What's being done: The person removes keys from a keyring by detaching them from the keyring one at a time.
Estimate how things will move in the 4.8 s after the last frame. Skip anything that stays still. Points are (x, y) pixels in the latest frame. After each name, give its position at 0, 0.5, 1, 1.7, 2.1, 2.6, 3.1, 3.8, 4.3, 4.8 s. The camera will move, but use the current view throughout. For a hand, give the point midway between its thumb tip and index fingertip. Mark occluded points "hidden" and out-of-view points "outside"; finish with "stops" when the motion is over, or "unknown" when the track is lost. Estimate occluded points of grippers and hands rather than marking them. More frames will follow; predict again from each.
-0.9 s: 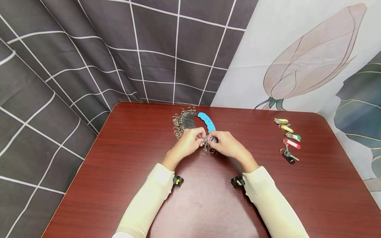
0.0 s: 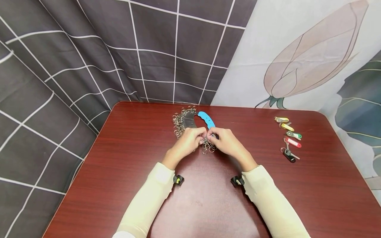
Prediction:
key with blue tag: (211, 138) (211, 141) (212, 145) (211, 146) (211, 146) stops

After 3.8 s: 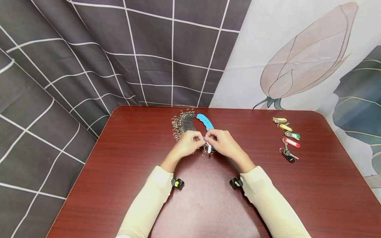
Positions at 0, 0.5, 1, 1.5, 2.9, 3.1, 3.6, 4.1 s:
key with blue tag: (210, 148) (211, 148) (212, 149) hidden (235, 127) (245, 127) (277, 140) (293, 160)
left hand: (206, 143) (206, 144) (206, 143) (202, 149) (206, 148) (206, 149) (197, 149) (187, 150)
right hand: (209, 140) (210, 140) (213, 141) (218, 132) (240, 120) (253, 122) (283, 135) (297, 155)

